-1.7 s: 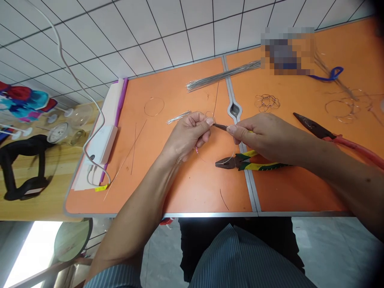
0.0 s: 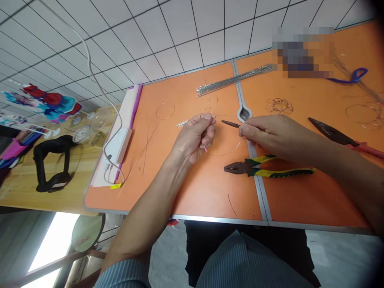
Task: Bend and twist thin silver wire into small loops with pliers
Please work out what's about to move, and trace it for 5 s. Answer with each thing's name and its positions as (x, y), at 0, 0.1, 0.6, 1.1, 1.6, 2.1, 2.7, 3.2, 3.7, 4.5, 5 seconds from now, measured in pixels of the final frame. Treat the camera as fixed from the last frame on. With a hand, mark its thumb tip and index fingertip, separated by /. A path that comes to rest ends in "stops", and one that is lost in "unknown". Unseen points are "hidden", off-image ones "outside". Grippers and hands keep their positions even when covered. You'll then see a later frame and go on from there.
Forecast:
small yellow-handled needle-nose pliers: (235, 126) (235, 124) (233, 124) (231, 125) (231, 125) (232, 126) (253, 111) (250, 115) (246, 122) (312, 78) (317, 87)
thin silver wire with small loops: (215, 120) (214, 119) (217, 120) (217, 119) (218, 119) (219, 120) (221, 123) (228, 129) (232, 137) (215, 128) (215, 125)
left hand: (217, 108)/(212, 122) (216, 107)/(212, 122) (222, 106)/(217, 125) (220, 106)/(216, 124) (220, 108)/(216, 124) (219, 108)/(218, 125) (223, 111)/(221, 127) (232, 126)/(227, 134) (237, 137)/(233, 142) (220, 121)/(213, 130) (219, 121)/(213, 131)
right hand: (240, 125)/(255, 140) (240, 127)/(255, 139) (235, 129)/(252, 139) (234, 128)/(253, 140) (236, 127)/(252, 142) (237, 127)/(252, 144) (238, 121)/(246, 124) (240, 129)/(245, 126) (246, 122)/(232, 118) (298, 84)/(300, 87) (307, 92)/(307, 86)

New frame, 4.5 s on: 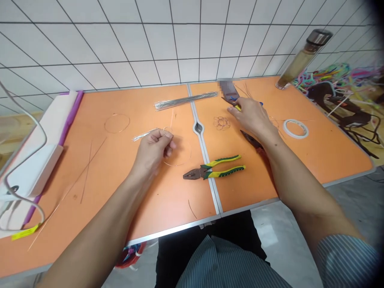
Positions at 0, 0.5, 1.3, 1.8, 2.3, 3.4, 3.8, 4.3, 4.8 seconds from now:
small yellow-handled needle-nose pliers: (235, 105) (239, 110) hidden hidden (243, 115) stops
thin silver wire with small loops: (172, 139) (172, 137) (175, 138) (181, 141) (185, 145) (174, 135) (178, 139) (181, 141) (181, 141)
dark wire flower ornament: (221, 123) (221, 123) (217, 122) (206, 126) (191, 140) (183, 127) (184, 134) stops
left hand: (176, 133)/(170, 142) (176, 133)/(171, 142) (178, 135)/(174, 143) (188, 136)/(182, 143) (189, 140)/(185, 144) (177, 131)/(171, 137) (182, 135)/(179, 140) (185, 136)/(183, 142) (186, 138)/(184, 143)
right hand: (230, 107)/(232, 109) (236, 113)/(237, 109) (224, 124)/(223, 120) (210, 128)/(213, 124) (195, 130)/(199, 125) (193, 134)/(198, 136) (194, 119)/(200, 124) (195, 126)/(200, 129) (197, 124)/(202, 127)

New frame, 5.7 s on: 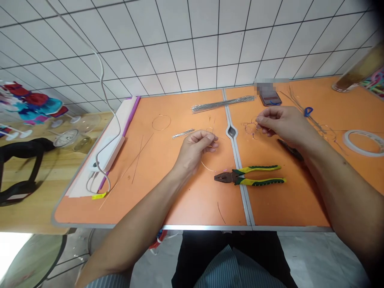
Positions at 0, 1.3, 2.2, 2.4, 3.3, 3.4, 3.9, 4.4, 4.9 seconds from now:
thin silver wire with small loops: (212, 139) (224, 147) (224, 147) (223, 147) (223, 146) (224, 146) (223, 145) (224, 146) (227, 148)
left hand: (218, 135)/(213, 141) (229, 148)/(225, 154) (230, 148)/(224, 154) (230, 148)/(225, 154) (226, 146)/(224, 153) (226, 148)/(226, 153) (224, 147)/(223, 152) (227, 147)/(224, 152) (230, 152)/(224, 155)
right hand: (252, 120)/(259, 123) (243, 133)/(234, 137) (234, 141)/(233, 146) (233, 140)/(231, 146) (237, 138)/(233, 144) (238, 139)/(234, 146) (234, 141)/(232, 146) (225, 145)/(232, 144) (233, 147)/(235, 148)

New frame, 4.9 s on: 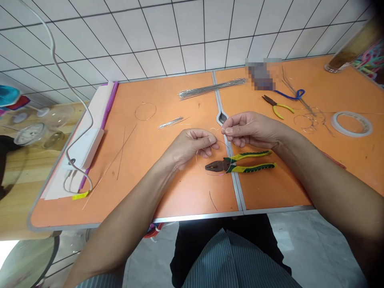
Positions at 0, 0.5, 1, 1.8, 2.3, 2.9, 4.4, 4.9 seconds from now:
right hand: (224, 133)/(227, 135) (214, 133)/(223, 132) (213, 134)/(223, 131) (217, 133)/(223, 130) (217, 132)/(223, 130) (222, 135)/(217, 124) (226, 138)/(226, 140) (226, 141)/(226, 145)

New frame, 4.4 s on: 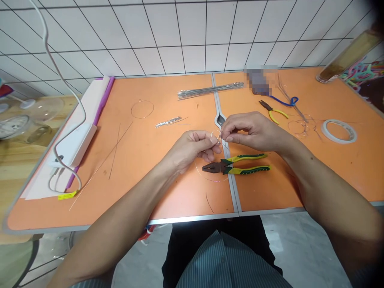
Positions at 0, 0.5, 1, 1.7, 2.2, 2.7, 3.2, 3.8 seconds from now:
thin silver wire with small loops: (218, 141) (217, 142) (217, 149) (214, 150) (213, 150) (214, 151) (215, 147) (216, 148)
left hand: (223, 139)/(219, 146) (221, 139)/(218, 143) (221, 149)/(217, 151) (215, 149)/(215, 153) (212, 147)/(215, 152) (214, 158)/(214, 154) (213, 155)/(211, 152) (223, 157)/(213, 156)
right hand: (225, 140)/(224, 142) (224, 143)/(224, 147) (224, 146)/(223, 151) (221, 145)/(229, 154) (222, 144)/(226, 155) (220, 146)/(228, 154) (220, 142)/(216, 145) (219, 145)/(216, 148)

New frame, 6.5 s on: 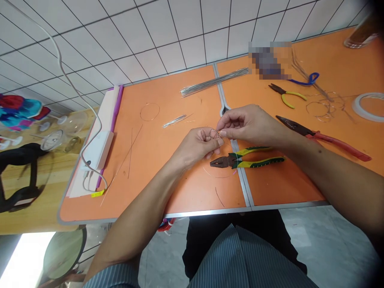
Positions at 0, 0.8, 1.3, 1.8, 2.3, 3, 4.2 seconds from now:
thin silver wire with small loops: (219, 136) (219, 137) (217, 133) (210, 130) (210, 127) (210, 126) (211, 129)
left hand: (229, 142)/(218, 144) (224, 143)/(218, 148) (221, 142)/(216, 143) (210, 118)/(204, 128) (212, 121)/(209, 127) (216, 120)/(209, 129) (213, 129)/(206, 133)
right hand: (218, 135)/(219, 133) (220, 135)/(220, 137) (219, 130)/(216, 129) (209, 134)/(216, 128) (207, 132)/(215, 127) (208, 130)/(216, 127) (213, 133)/(216, 133)

